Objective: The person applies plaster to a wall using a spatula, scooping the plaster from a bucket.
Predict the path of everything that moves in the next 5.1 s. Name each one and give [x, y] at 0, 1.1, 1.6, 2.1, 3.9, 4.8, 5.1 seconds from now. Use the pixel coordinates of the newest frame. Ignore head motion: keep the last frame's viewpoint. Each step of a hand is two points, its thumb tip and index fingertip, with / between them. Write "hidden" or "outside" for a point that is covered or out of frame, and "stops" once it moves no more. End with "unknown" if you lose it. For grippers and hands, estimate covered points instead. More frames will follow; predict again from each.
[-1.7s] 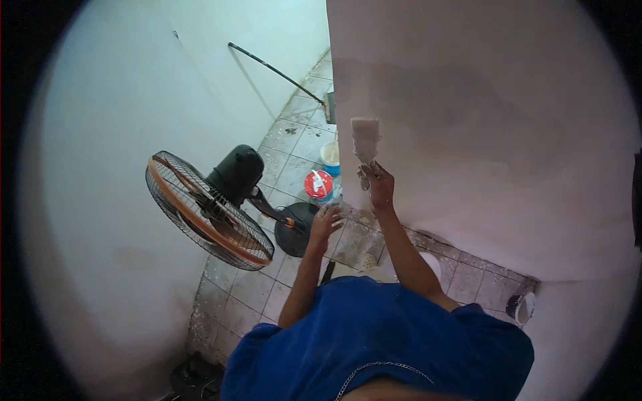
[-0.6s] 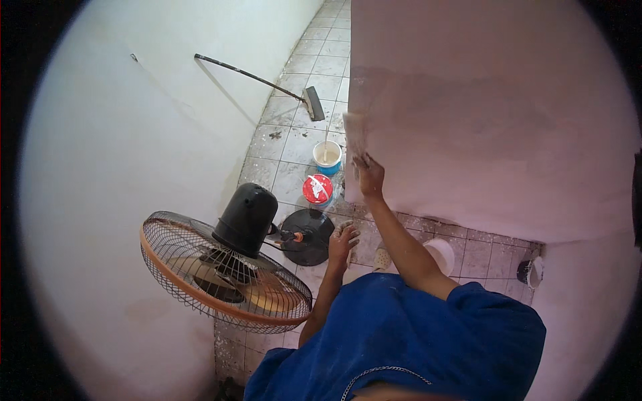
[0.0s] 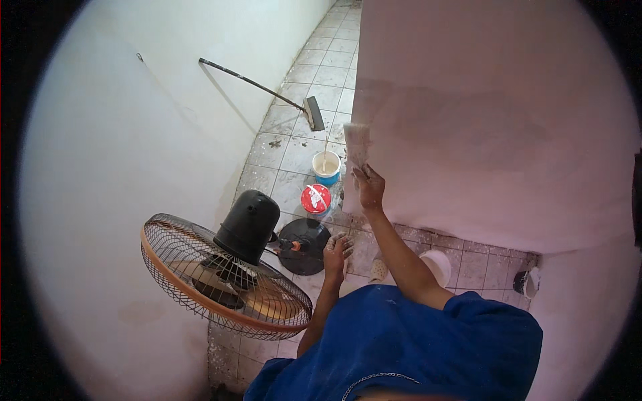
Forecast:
wide plaster-covered brush: [357, 147] [360, 109] [360, 155] [357, 151] [358, 123] [372, 179] [440, 273]
left hand: [343, 239]/[345, 234] [342, 233]/[344, 229] [344, 235]/[344, 232] [339, 229]/[341, 225] [343, 238]/[342, 233] [353, 247]/[353, 243] [375, 248]/[375, 248]
right hand: [354, 170]/[356, 163] [356, 141]/[357, 133] [361, 176]/[362, 173] [357, 173]/[359, 168] [356, 150]/[357, 143] [376, 200]/[376, 194] [441, 281]/[444, 279]

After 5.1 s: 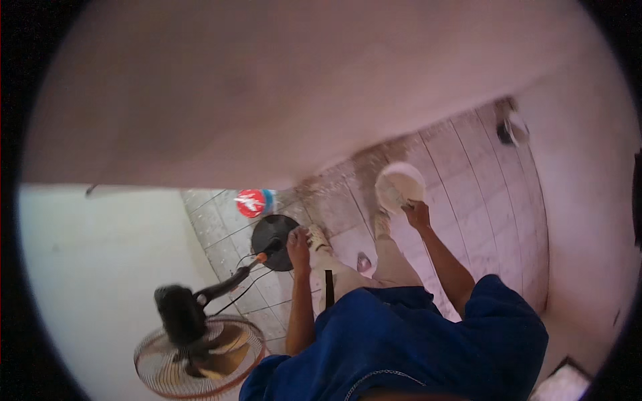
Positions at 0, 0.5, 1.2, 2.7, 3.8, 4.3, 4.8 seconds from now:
wide plaster-covered brush: [398, 198] [400, 194] [415, 196] [278, 96] [274, 75] [273, 98] [273, 125]
left hand: [303, 231]/[306, 229] [377, 207]/[370, 201] [361, 221]/[354, 216] [278, 196]/[279, 186] [271, 209]/[272, 198] stops
right hand: [403, 207]/[406, 201] [405, 195]/[404, 196] [425, 199]/[421, 198] [286, 128]/[282, 121] [283, 116]/[279, 109] [285, 130]/[281, 128] [284, 148]/[280, 145]

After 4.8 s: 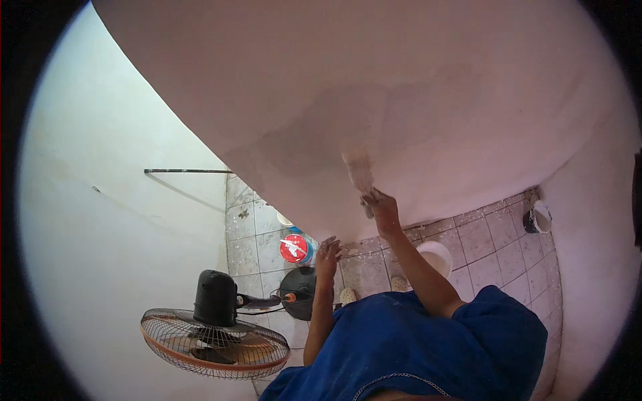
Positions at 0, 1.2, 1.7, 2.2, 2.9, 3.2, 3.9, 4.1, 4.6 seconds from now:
wide plaster-covered brush: [360, 173] [331, 193] [317, 199] [319, 204] [298, 210] [264, 175] [280, 205] [374, 245] [431, 270]
left hand: [336, 242]/[337, 236] [316, 252]/[317, 247] [316, 257]/[318, 251] [316, 260]/[318, 254] [311, 270]/[312, 265] [310, 269]/[311, 264] [325, 276]/[327, 270] [336, 274]/[338, 270] [395, 276]/[392, 276]
right hand: [365, 191]/[361, 189] [335, 209]/[333, 206] [321, 215]/[321, 212] [322, 221]/[324, 216] [302, 224]/[304, 217] [273, 198]/[274, 191] [298, 222]/[299, 217] [382, 259]/[384, 254] [433, 277]/[434, 279]

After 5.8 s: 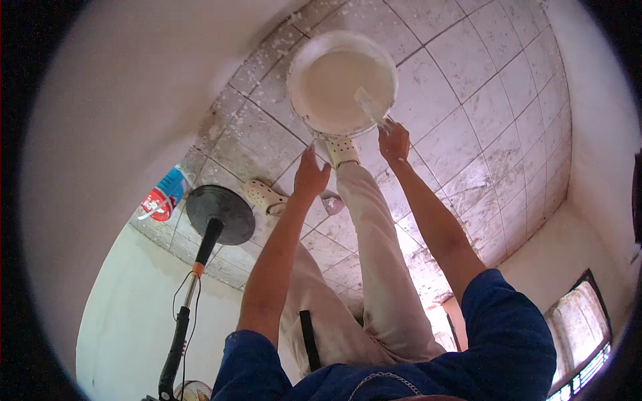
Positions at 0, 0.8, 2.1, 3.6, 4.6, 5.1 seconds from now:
left hand: [329, 164]/[310, 145] [159, 293]/[153, 269] [112, 346]/[104, 320] [109, 342]/[100, 317] [118, 350]/[111, 324] [126, 351]/[119, 327]

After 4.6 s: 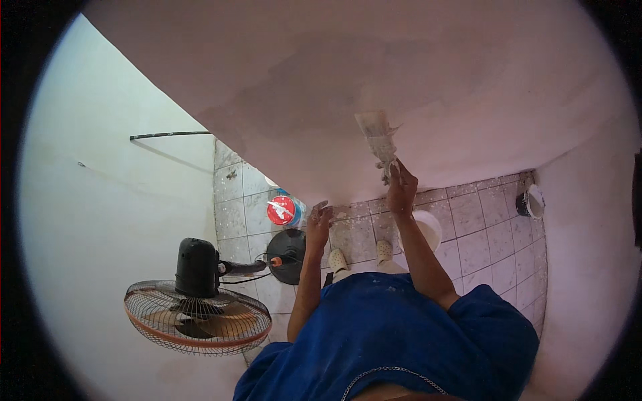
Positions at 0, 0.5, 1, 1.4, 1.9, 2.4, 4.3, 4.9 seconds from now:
wide plaster-covered brush: [378, 137] [365, 129] [354, 113] [359, 137] [356, 158] [357, 168] [257, 149] [319, 192]
left hand: [328, 208]/[327, 202] [323, 214]/[322, 208] [320, 219]/[319, 212] [314, 222]/[314, 217] [314, 225]/[315, 222] [314, 223]/[314, 218] [300, 237]/[299, 232] [299, 242]/[300, 237]
right hand: [388, 167]/[389, 155] [370, 158]/[376, 150] [355, 142]/[364, 139] [360, 164]/[370, 159] [358, 177]/[368, 172] [356, 187]/[365, 183] [267, 171]/[275, 166] [336, 211]/[341, 202]

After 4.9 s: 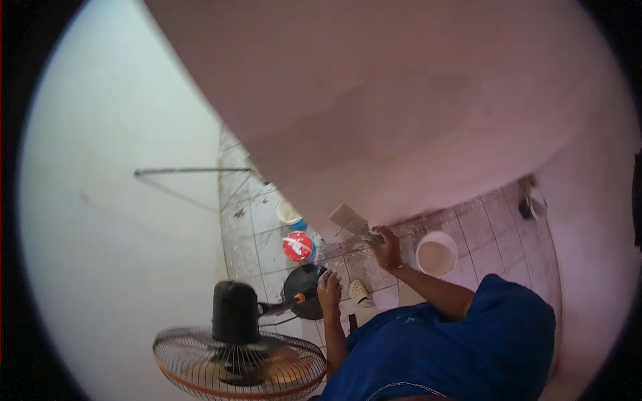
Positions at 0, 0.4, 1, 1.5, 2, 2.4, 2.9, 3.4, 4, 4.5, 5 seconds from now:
wide plaster-covered brush: [352, 223] [439, 233] [447, 264] [432, 266] [441, 274] [473, 226] [460, 159] [434, 105] [420, 126] [412, 128] [401, 128]
left hand: [334, 274]/[332, 269] [366, 258]/[368, 256] [418, 276]/[412, 270] [419, 283]/[413, 272] [419, 283]/[413, 273] [421, 269]/[416, 266] [396, 236]/[394, 231] [368, 232]/[370, 230] [375, 227]/[374, 222] [379, 221]/[376, 216] [385, 222]/[382, 217]
right hand: [370, 240]/[375, 230] [443, 254]/[454, 245] [444, 274]/[445, 270] [434, 274]/[436, 272] [442, 284]/[444, 285] [475, 241]/[474, 242] [465, 179]/[462, 179] [439, 137]/[432, 133] [427, 152]/[422, 149] [417, 155]/[412, 158] [409, 158]/[406, 156]

